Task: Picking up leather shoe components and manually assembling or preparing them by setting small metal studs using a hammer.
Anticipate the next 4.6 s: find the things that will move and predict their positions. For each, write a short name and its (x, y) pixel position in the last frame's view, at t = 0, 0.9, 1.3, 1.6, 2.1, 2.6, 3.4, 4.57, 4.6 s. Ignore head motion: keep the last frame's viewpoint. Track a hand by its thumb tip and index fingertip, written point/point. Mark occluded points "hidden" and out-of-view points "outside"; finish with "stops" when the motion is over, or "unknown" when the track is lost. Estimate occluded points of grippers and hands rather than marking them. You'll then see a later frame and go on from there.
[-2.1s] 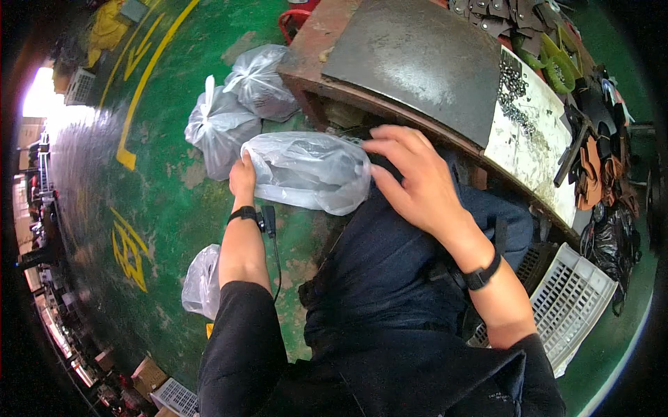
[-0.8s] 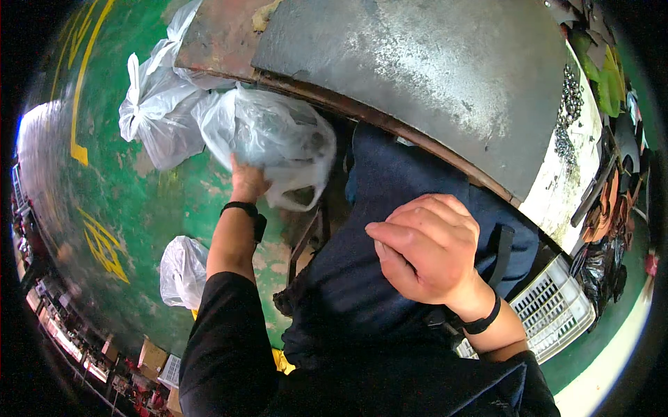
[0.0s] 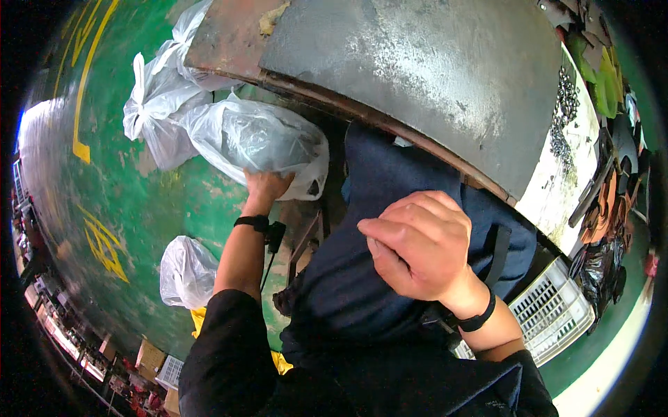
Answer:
translucent plastic bag: (259, 144) (261, 165) stops
claw hammer: hidden (608, 195) (608, 195) (597, 176) stops
left hand: (283, 179)/(273, 174) (236, 169)/(239, 156) (352, 34)/(366, 25) (386, 29)/(395, 23) unknown
right hand: (372, 240)/(370, 227) (377, 262)/(372, 238) (576, 220)/(579, 202) (580, 193)/(586, 188) (575, 189)/(588, 185) stops

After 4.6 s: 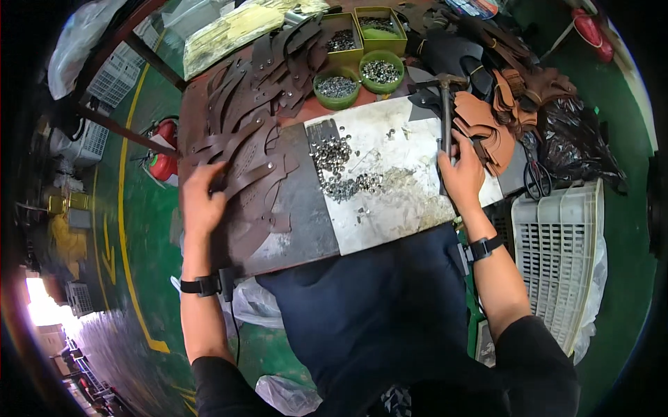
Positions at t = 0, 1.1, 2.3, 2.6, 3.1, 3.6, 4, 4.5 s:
bunch of brown leather pieces: (248, 179) (258, 196) (258, 196) (258, 196) (258, 196) (258, 196) (258, 196) hidden
bunch of brown leather pieces: (271, 71) (244, 60) hidden hidden hidden hidden hidden hidden
bunch of brown leather pieces: hidden hidden (296, 42) (298, 37) (216, 26) (235, 149) hidden hidden
bunch of brown leather pieces: hidden hidden hidden hidden hidden (287, 76) (287, 76) (292, 58)
left hand: (216, 190)/(218, 162) (192, 82)/(208, 43) (320, 66)/(290, 38) (305, 64)/(298, 39) (193, 53)/(205, 16) (206, 215)/(228, 182) (261, 135)/(259, 107) (311, 82)/(302, 53)

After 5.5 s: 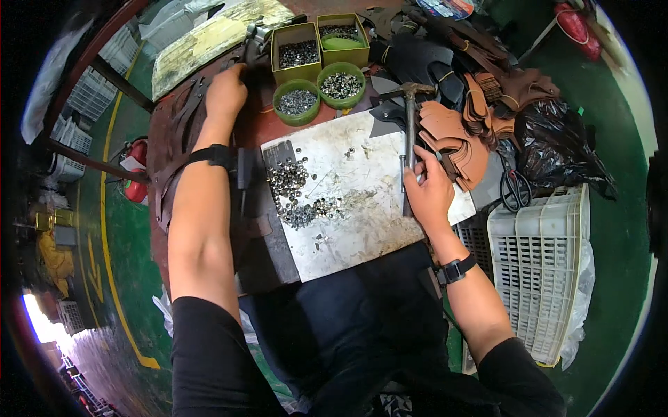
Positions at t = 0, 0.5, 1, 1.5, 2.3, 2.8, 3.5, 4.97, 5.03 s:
claw hammer: (410, 133) (413, 133) (410, 133) (412, 134) (410, 132) (411, 133) (417, 132) (281, 286) (272, 284)
bunch of brown leather pieces: (242, 68) (197, 167) (204, 179) (204, 191) (206, 196) (206, 196) (206, 196) hidden hidden
left hand: (234, 79)/(241, 65) (168, 188)/(184, 168) (196, 222)/(206, 200) (197, 224)/(207, 200) (186, 253)/(184, 247) (234, 249)/(238, 234) (400, 159)/(393, 155) (217, 256)/(220, 251) (218, 257)/(219, 253)
right hand: (408, 173)/(417, 150) (411, 168)/(418, 148) (409, 167)/(417, 147) (409, 165)/(420, 145) (406, 163)/(418, 144) (405, 166)/(418, 145) (416, 165)/(425, 143) (298, 304)/(299, 307) (287, 305)/(289, 307)

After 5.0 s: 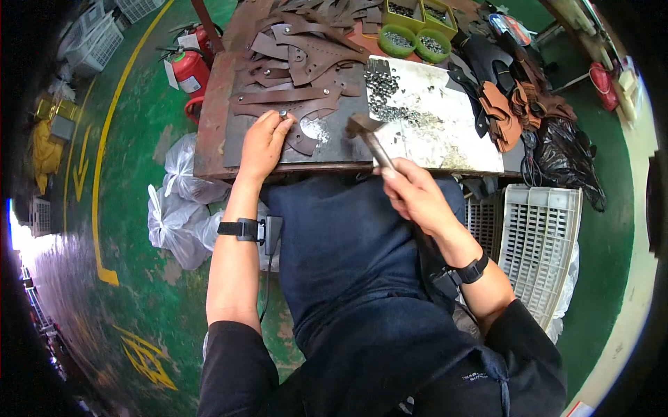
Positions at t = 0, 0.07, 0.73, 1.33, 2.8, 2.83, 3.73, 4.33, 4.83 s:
claw hammer: (376, 149) (370, 143) (375, 122) (471, 97) (551, 189) (557, 201) (299, 95) (454, 160) (443, 158)
small metal stud setter: (283, 114) (284, 113) (285, 116) (287, 118) (298, 149) (297, 149) (301, 155) (192, 190) hidden
brown leather shoe upper: (292, 106) (294, 106) (290, 106) (298, 104) (295, 133) (294, 133) (291, 131) (215, 174) (252, 231)
left hand: (290, 122)/(290, 122) (292, 123)/(290, 123) (293, 124)/(294, 122) (294, 127)/(296, 126) (295, 159)/(288, 152) (294, 160)/(288, 152) (296, 163)/(291, 155) (201, 201)/(206, 205) (245, 264)/(248, 260)
right hand: (389, 168)/(380, 178) (378, 166)/(371, 175) (388, 144)/(373, 165) (477, 132)/(420, 141) (493, 212)/(450, 194) (489, 219)/(450, 200) (320, 111)/(320, 134) (457, 182)/(441, 192) (449, 184)/(434, 190)

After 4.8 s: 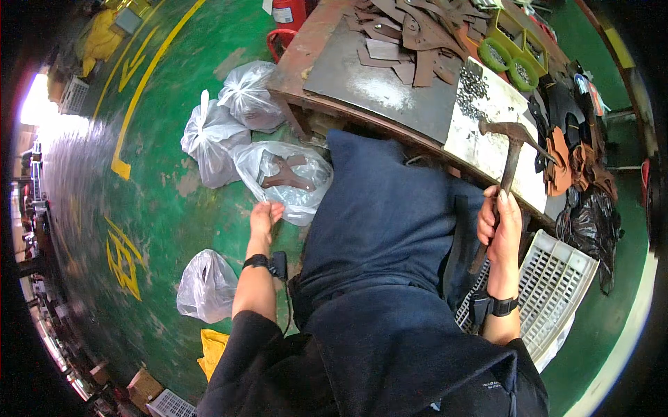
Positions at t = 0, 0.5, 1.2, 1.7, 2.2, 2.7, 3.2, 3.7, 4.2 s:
claw hammer: (510, 167) (501, 172) (491, 175) (503, 166) (530, 156) (533, 167) stops
small metal stud setter: hidden hidden (344, 84) (362, 88) (362, 90) (356, 104) (379, 138) (383, 145) (379, 155)
perforated brown leather shoe upper: (430, 33) (430, 33) (409, 73) (416, 73) (409, 72) (406, 87) (416, 127) (412, 133) (403, 126)
short brown leather strap: hidden (431, 73) (395, 122) (394, 123) (395, 125) (403, 139) (415, 184) (417, 188) hidden
left hand: (268, 200)/(272, 198) (371, 69)/(357, 62) (359, 96)/(346, 83) (373, 109)/(361, 84) (376, 111)/(357, 89) (373, 118)/(359, 119) (384, 147)/(384, 152) (390, 156)/(394, 157) (387, 159)/(387, 166)
right hand: (506, 192)/(490, 194) (491, 195)/(478, 196) (481, 199)/(473, 199) (501, 191)/(502, 186) (531, 174)/(538, 167) (424, 144)/(427, 134) (407, 160)/(400, 156) (404, 166)/(396, 154) (406, 161)/(418, 167)

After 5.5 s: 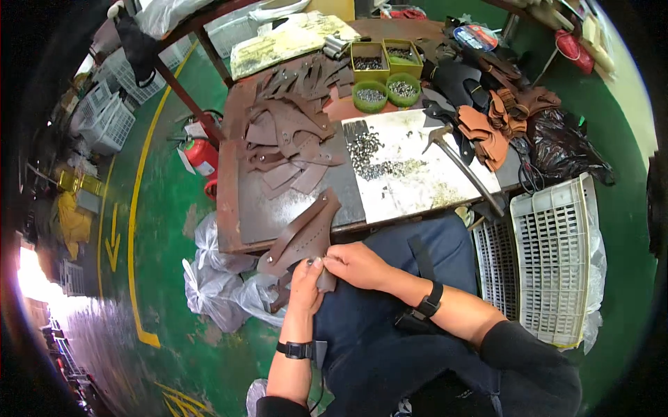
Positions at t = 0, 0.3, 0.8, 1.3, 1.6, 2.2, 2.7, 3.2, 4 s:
small metal stud setter: (310, 263) (303, 263) (313, 263) (316, 262) (299, 265) (310, 258) (312, 257) (302, 249) (313, 244)
perforated brown leather shoe upper: (305, 238) (304, 236) (315, 236) (312, 239) (301, 238) (308, 237) (312, 236) (305, 230) (313, 224)
short brown leather strap: hidden hidden hidden hidden hidden (344, 251) (341, 249) (359, 223) (436, 173)
left hand: (319, 258)/(326, 260) (312, 257)/(318, 258) (321, 258)/(329, 260) (332, 255)/(337, 255) (307, 254)/(320, 251) (319, 251)/(327, 242) (324, 252)/(333, 250) (313, 240)/(325, 244) (324, 243)/(326, 246)
right hand: (327, 260)/(338, 263) (324, 259)/(333, 264) (332, 265)/(350, 270) (334, 258)/(346, 269) (322, 253)/(334, 267) (344, 233)/(345, 233) (342, 245)/(341, 246) (363, 217)/(364, 220) (442, 166)/(444, 164)

